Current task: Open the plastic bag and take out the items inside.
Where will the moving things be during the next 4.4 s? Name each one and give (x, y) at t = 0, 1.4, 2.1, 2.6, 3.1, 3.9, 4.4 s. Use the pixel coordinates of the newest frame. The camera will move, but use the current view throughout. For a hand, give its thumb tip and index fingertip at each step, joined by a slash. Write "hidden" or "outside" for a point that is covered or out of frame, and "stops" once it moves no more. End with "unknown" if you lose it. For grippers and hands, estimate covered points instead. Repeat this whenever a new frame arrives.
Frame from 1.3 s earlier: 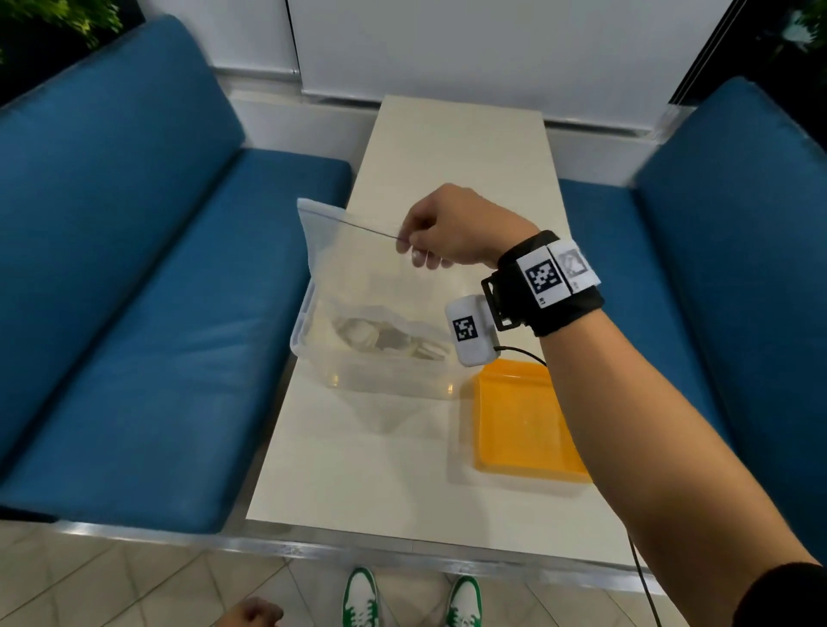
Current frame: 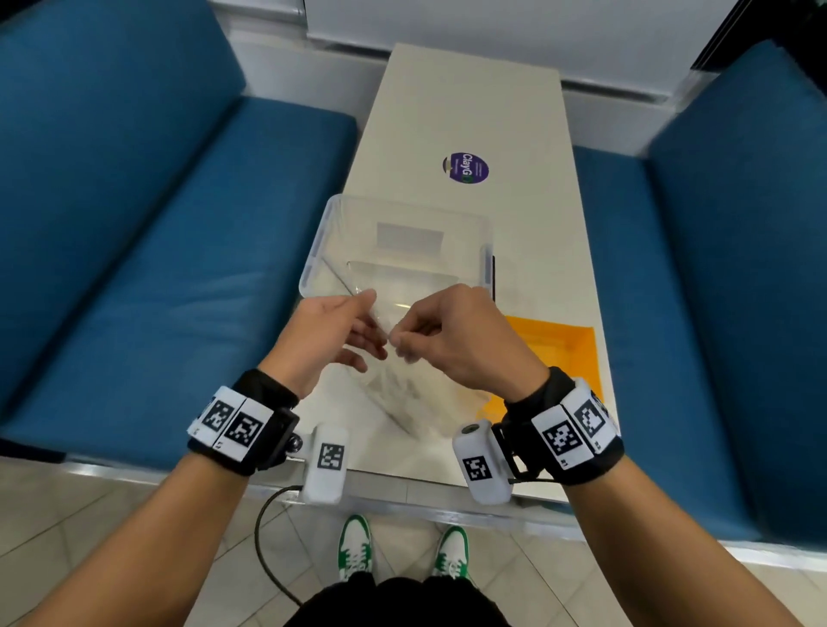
clear plastic zip bag: (403, 372) (395, 360) (382, 361) (380, 374) (374, 373) (367, 391) (373, 389)
bunch of pale tea bags: (403, 388) (392, 383) (383, 385) (382, 399) (372, 382) (367, 383) (374, 398)
left hand: (375, 290)/(381, 328) (338, 307)/(352, 325) (324, 294)/(318, 311) (349, 358)/(367, 341) (329, 333)/(318, 349) (363, 329)/(344, 314) (351, 303)/(365, 332)
right hand: (395, 335)/(400, 344) (418, 296)/(424, 315) (446, 316)/(446, 303) (382, 380)/(406, 348) (445, 361)/(442, 342) (411, 326)/(414, 352) (407, 317)/(397, 343)

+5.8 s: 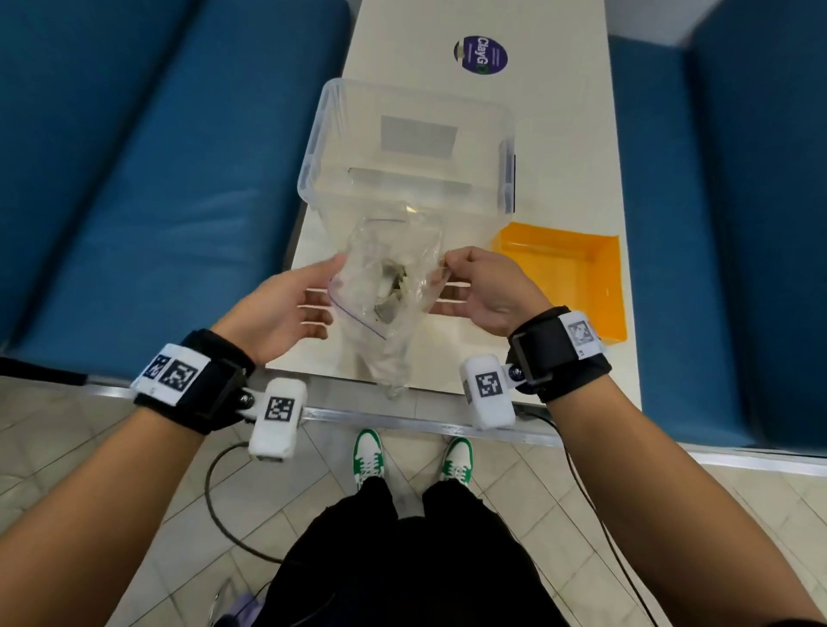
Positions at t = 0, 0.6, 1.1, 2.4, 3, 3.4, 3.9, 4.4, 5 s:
clear plastic zip bag: (386, 295) (383, 300) (402, 291) (386, 302) (384, 322) (390, 317) (387, 314) (381, 310) (376, 301)
bunch of pale tea bags: (389, 291) (379, 291) (403, 293) (389, 297) (386, 308) (390, 311) (388, 304) (381, 301) (383, 290)
left hand: (347, 260)/(347, 291) (343, 304)/(339, 278) (383, 318)/(374, 337) (355, 323)/(362, 327) (374, 261)/(362, 264) (358, 255)/(373, 261) (369, 251)/(342, 260) (340, 281)/(353, 274) (345, 314)/(338, 302)
right hand: (447, 260)/(446, 264) (433, 304)/(444, 285) (448, 271)/(459, 277) (412, 316)/(413, 305) (409, 269)/(422, 266) (416, 271)/(404, 275) (424, 254)/(412, 268) (417, 253)/(428, 262) (422, 315)/(416, 303)

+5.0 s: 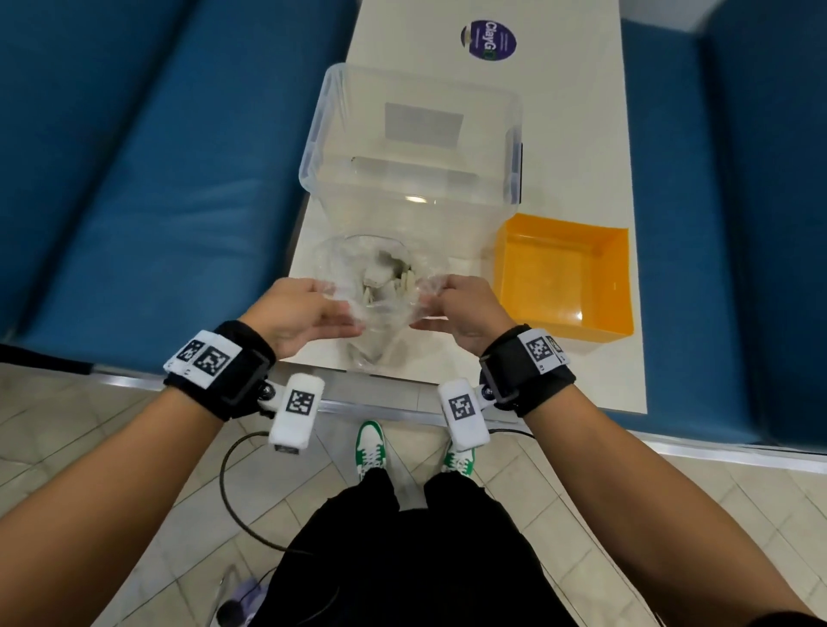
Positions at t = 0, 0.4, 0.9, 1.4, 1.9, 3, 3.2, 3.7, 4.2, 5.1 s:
clear plastic zip bag: (377, 293) (379, 298) (375, 302) (378, 302) (378, 308) (376, 299) (374, 306) (383, 308) (377, 312) (397, 316)
bunch of pale tea bags: (385, 282) (384, 295) (378, 300) (380, 309) (382, 306) (375, 295) (373, 300) (382, 301) (381, 306) (392, 305)
left hand: (346, 306)/(339, 294) (335, 311)/(360, 307) (334, 256)/(340, 277) (362, 253)/(351, 308) (364, 259)/(367, 270) (329, 290)/(341, 285) (326, 293)/(327, 277) (353, 230)/(355, 268) (336, 292)/(334, 292) (405, 298)/(379, 263)
right hand: (424, 308)/(418, 295) (430, 334)/(416, 305) (423, 283)/(418, 290) (409, 257)/(404, 263) (422, 277)/(409, 273) (415, 273)/(421, 282) (422, 272)/(428, 275) (420, 264)/(414, 276) (411, 291)/(430, 274) (414, 286)/(422, 276)

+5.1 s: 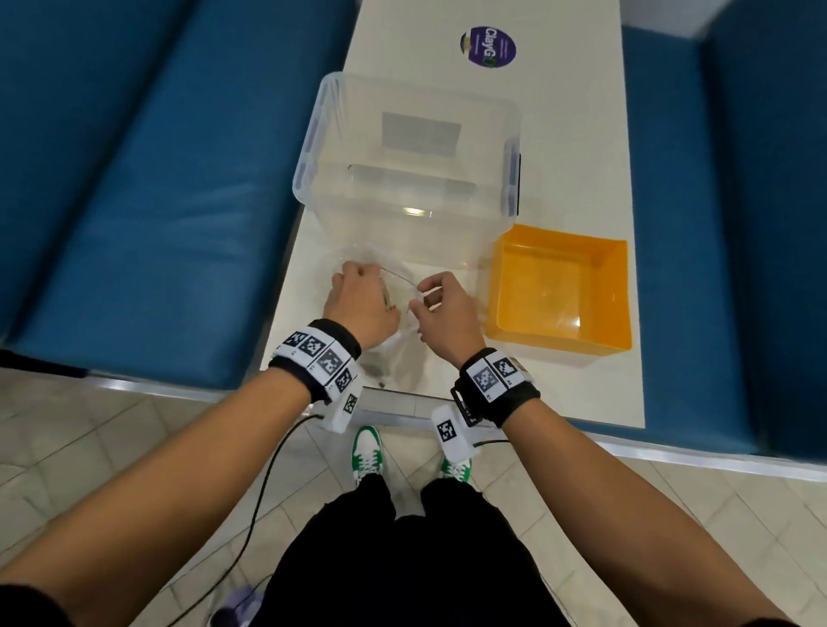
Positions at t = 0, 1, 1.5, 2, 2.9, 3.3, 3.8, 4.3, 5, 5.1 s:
clear plastic zip bag: (392, 330) (382, 323) (382, 329) (379, 346) stops
bunch of pale tea bags: (388, 317) (383, 301) (375, 285) (364, 274) (369, 268) (359, 262) (352, 262) (330, 254) (385, 292) (390, 294)
left hand: (400, 309)/(375, 273) (375, 307)/(373, 279) (373, 286)/(375, 264) (371, 270)/(370, 251) (372, 253)/(379, 256) (356, 227)/(379, 239) (349, 227)/(367, 237) (325, 224)/(345, 232) (391, 236)/(424, 265) (394, 246)/(416, 268)
right hand: (410, 297)/(418, 288) (419, 315)/(421, 311) (424, 303)/(432, 296) (376, 301)/(384, 253) (373, 281)/(383, 266) (373, 277)/(370, 249) (375, 286)/(382, 276) (370, 315)/(381, 320) (393, 268)/(406, 262) (403, 273)/(415, 268)

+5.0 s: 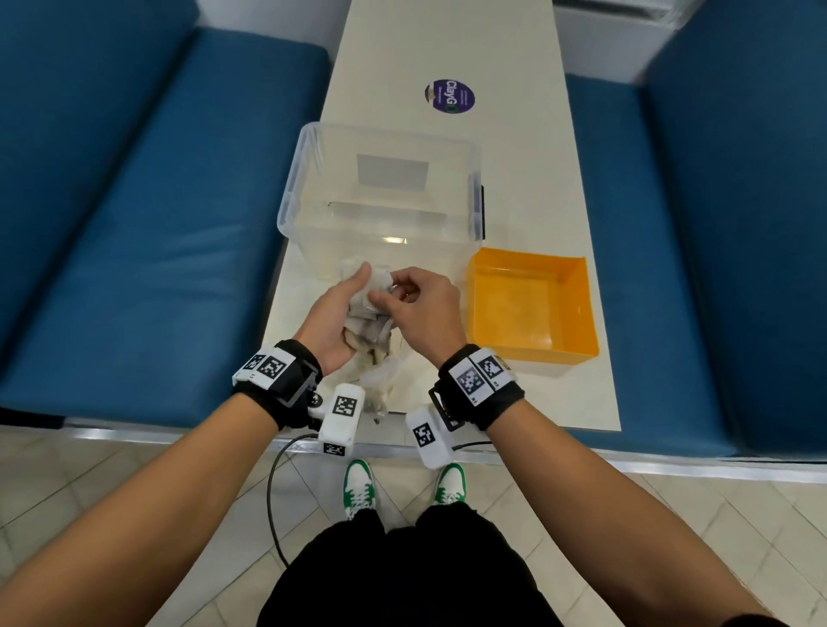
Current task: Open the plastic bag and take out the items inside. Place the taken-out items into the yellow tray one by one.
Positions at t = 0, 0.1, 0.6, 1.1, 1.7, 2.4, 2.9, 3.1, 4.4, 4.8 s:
bunch of pale tea bags: (367, 314) (372, 315) (386, 311) (396, 305) (405, 309) (379, 313) stops
pale tea bag: hidden hidden (417, 300) (429, 298) (461, 275) (490, 281) (487, 256) (488, 256) (484, 264) (483, 266)
left hand: (369, 262)/(402, 288) (373, 271)/(395, 291) (412, 305)/(403, 290) (426, 294)/(414, 285) (435, 300)/(429, 292) (406, 305)/(397, 294) (402, 304)/(393, 294) stops
right hand: (373, 291)/(385, 285) (383, 295)/(393, 290) (427, 293)/(437, 276) (434, 273)/(432, 274) (469, 251)/(468, 251) (497, 271)/(496, 267) (489, 249)/(490, 251) (493, 244)/(495, 248) (494, 251)/(493, 249) (493, 260)/(497, 257)

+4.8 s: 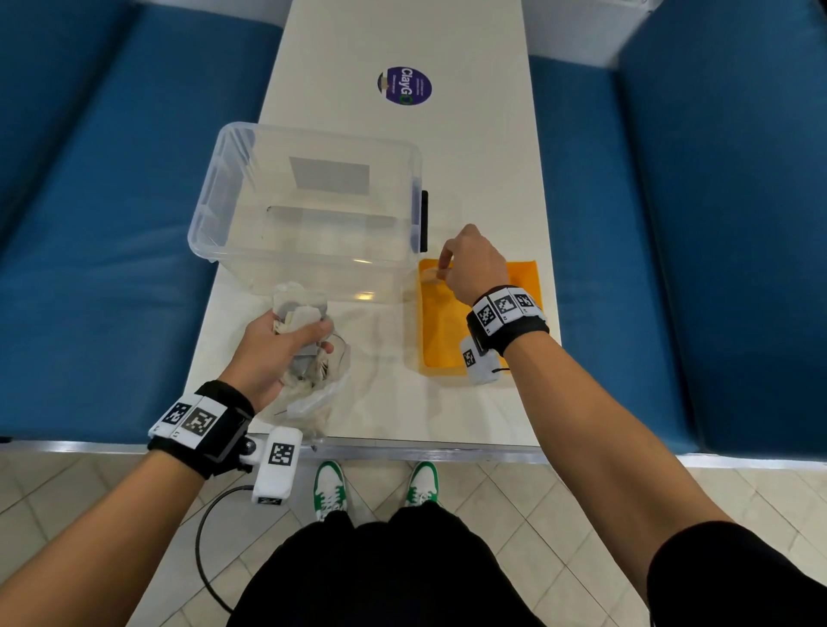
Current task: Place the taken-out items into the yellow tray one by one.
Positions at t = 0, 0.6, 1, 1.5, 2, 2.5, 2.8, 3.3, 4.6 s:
bunch of pale tea bags: (304, 332) (302, 331) (302, 327) (339, 329) (354, 331) (345, 330) (341, 342) (335, 339) (330, 337)
pale tea bag: hidden hidden hidden hidden (377, 318) (423, 279) (463, 274) (450, 283) (439, 276)
left hand: (327, 322)/(324, 307) (327, 322)/(323, 305) (329, 319)/(325, 304) (349, 321)/(367, 304) (373, 314)/(376, 310) (372, 318)/(370, 305) (365, 327)/(363, 313) (365, 329)/(358, 318) (358, 325)/(352, 309)
right hand: (440, 270)/(445, 267) (437, 269)/(443, 261) (435, 276)/(440, 254) (416, 267)/(410, 266) (379, 301)/(387, 301) (432, 261)/(432, 262) (470, 260)/(469, 264) (462, 268)/(462, 265) (439, 274)/(434, 260)

